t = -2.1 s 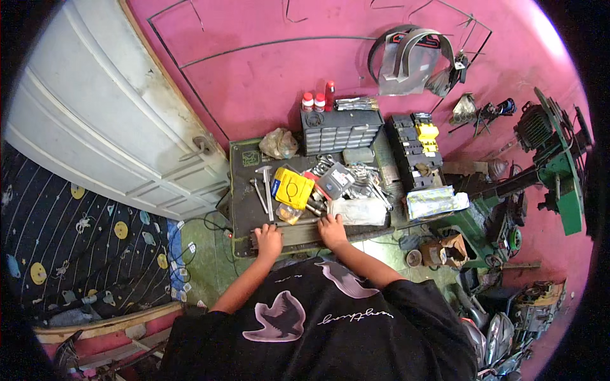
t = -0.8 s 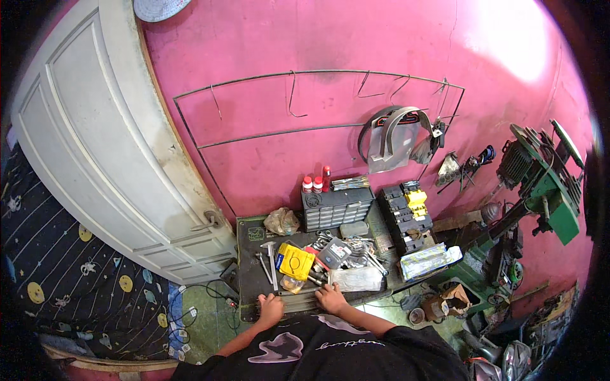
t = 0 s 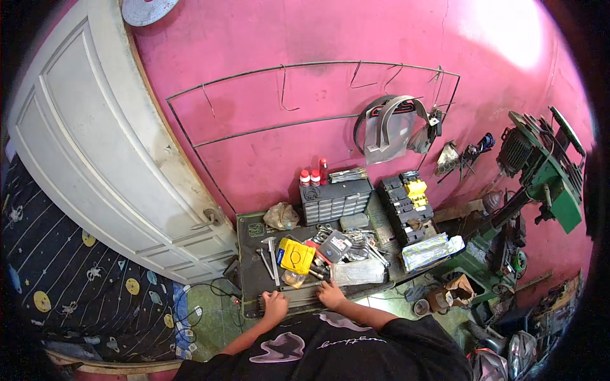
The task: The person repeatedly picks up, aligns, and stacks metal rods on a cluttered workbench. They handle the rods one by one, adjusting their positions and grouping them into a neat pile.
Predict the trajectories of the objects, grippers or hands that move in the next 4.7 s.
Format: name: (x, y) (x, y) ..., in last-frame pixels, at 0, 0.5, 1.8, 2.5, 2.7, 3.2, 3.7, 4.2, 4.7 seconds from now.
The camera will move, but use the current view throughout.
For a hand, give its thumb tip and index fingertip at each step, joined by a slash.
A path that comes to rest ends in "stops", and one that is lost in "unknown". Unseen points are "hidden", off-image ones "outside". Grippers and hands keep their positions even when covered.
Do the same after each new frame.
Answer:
bundle of thin metal rods: hidden hidden (279, 277) (248, 280) (243, 277) (250, 267) (247, 259) (249, 271) (286, 255)
left hand: (286, 303)/(285, 302) (285, 303)/(285, 302) (264, 286)/(265, 282) (259, 287)/(255, 285) (255, 285)/(251, 282) (261, 285)/(259, 281) (261, 287)/(247, 275) (259, 275)/(256, 272) (266, 273)/(267, 271)
right hand: (321, 297)/(322, 294) (320, 293)/(321, 290) (296, 274)/(293, 267) (243, 273)/(240, 268) (237, 272)/(234, 265) (243, 248)/(242, 244) (247, 246)/(246, 242) (242, 262)/(240, 254) (310, 237)/(308, 237)

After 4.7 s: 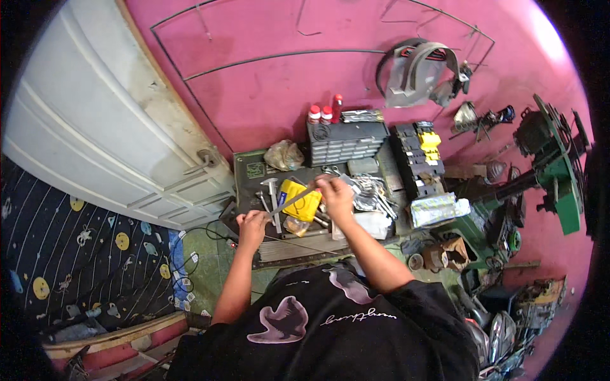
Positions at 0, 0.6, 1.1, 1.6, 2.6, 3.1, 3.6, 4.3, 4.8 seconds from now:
clear plastic bag: (365, 225) (346, 225) (346, 224) (347, 218) (357, 201) (352, 199) (386, 216) (368, 233) (366, 234)
bundle of thin metal rods: (291, 201) (402, 242) (418, 230) (398, 219) (396, 210) (380, 213) (377, 219) (364, 235) hidden
left hand: (267, 220)/(268, 217) (370, 234)/(371, 230) (374, 231)/(374, 229) (367, 227)/(371, 221) (378, 222)/(377, 210) (368, 219)/(365, 215) (401, 227)/(399, 217) (330, 246)/(331, 238) (328, 254)/(327, 252)
right hand: (320, 182)/(317, 182) (442, 244)/(437, 244) (449, 231)/(445, 233) (431, 212)/(428, 217) (428, 206)/(426, 210) (421, 213)/(418, 215) (395, 214)/(394, 217) (395, 223)/(393, 226) (394, 226)/(392, 229)

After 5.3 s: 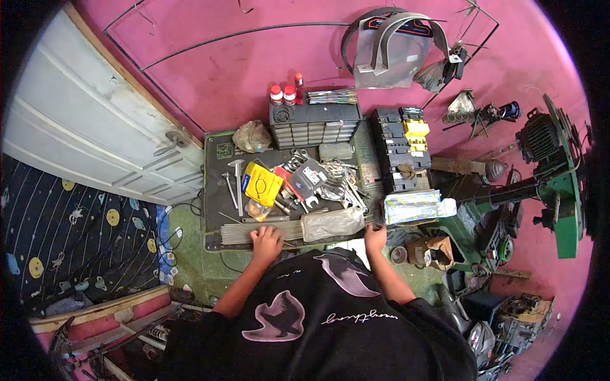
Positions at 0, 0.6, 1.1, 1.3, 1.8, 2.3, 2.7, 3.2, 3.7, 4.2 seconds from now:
left hand: (279, 239)/(280, 231) (252, 232)/(251, 229) (252, 232)/(252, 226) (252, 229)/(255, 225) stops
right hand: (369, 223)/(376, 225) (281, 243)/(284, 236) (293, 223)/(296, 222) (295, 221)/(297, 219) (293, 224)/(294, 220) (292, 224)/(294, 221) (289, 225)/(289, 221) (290, 225)/(291, 223) (288, 226)/(290, 222) (286, 222)/(287, 218)

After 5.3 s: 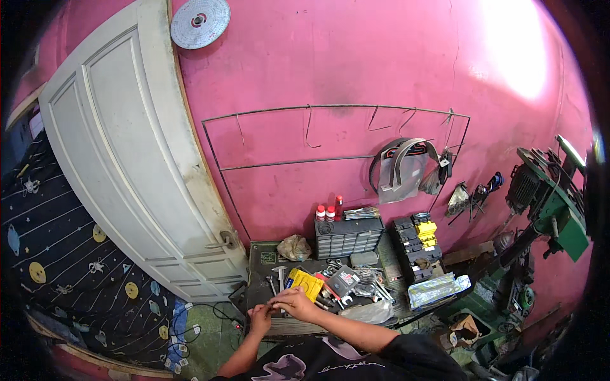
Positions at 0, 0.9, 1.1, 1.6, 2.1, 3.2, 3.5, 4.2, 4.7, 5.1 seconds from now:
bundle of thin metal rods: (272, 308) (266, 305) (265, 303) (290, 291) (373, 307) (398, 313) (368, 317) (356, 317) hidden hidden
left hand: (272, 312)/(272, 306) (275, 310)/(275, 307) (271, 313)/(270, 308) (277, 307)/(276, 303) (330, 313)/(330, 313) (381, 310)/(384, 308) (384, 310)/(386, 307) (303, 324)/(304, 316) (292, 325)/(290, 323) (292, 324)/(291, 322)
right hand: (276, 307)/(271, 303) (267, 303)/(264, 298) (264, 302)/(262, 298) (305, 280)/(306, 280) (416, 294)/(415, 302) (422, 302)/(422, 310) (386, 312)/(385, 320) (375, 309)/(380, 312) (327, 318)/(327, 315) (328, 321)/(329, 318)

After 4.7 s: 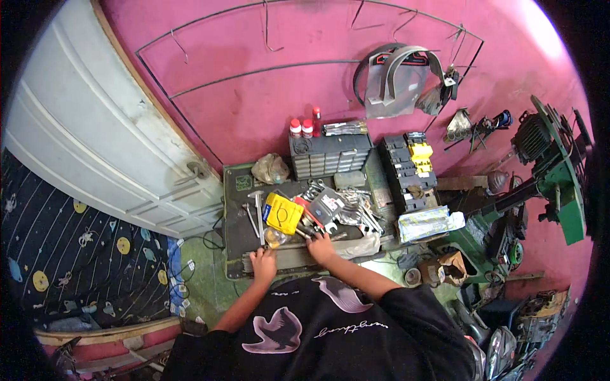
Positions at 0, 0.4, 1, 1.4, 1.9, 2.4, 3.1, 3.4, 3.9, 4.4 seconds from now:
left hand: (274, 257)/(273, 255) (275, 256)/(273, 254) (272, 253)/(272, 253) (272, 253)/(271, 253) (269, 252)/(269, 251) (269, 251)/(269, 251) (267, 252)/(267, 252) (266, 250)/(266, 250) (259, 253)/(261, 252) (249, 255)/(252, 252)

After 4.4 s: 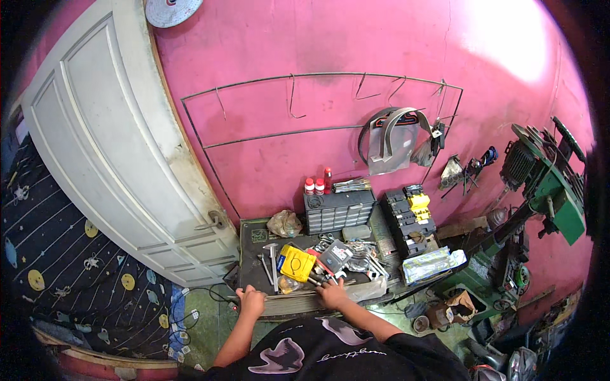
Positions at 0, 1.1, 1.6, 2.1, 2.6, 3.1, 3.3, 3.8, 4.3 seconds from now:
bundle of thin metal rods: (289, 296) (258, 284) (258, 281) (291, 267) (371, 287) (417, 287) (412, 286) (406, 271) (365, 293)
left hand: (263, 300)/(265, 298) (265, 291)/(263, 287) (264, 287)/(263, 283) (280, 286)/(279, 283) (347, 294)/(347, 292) (375, 285)/(377, 284) (373, 286)/(376, 285) (372, 286)/(375, 281) (377, 288)/(380, 281)
right hand: (322, 297)/(319, 290) (259, 283)/(257, 274) (256, 277)/(254, 271) (304, 249)/(303, 249) (405, 273)/(401, 275) (448, 283)/(445, 286) (436, 279)/(434, 290) (426, 259)/(423, 265) (379, 285)/(379, 292)

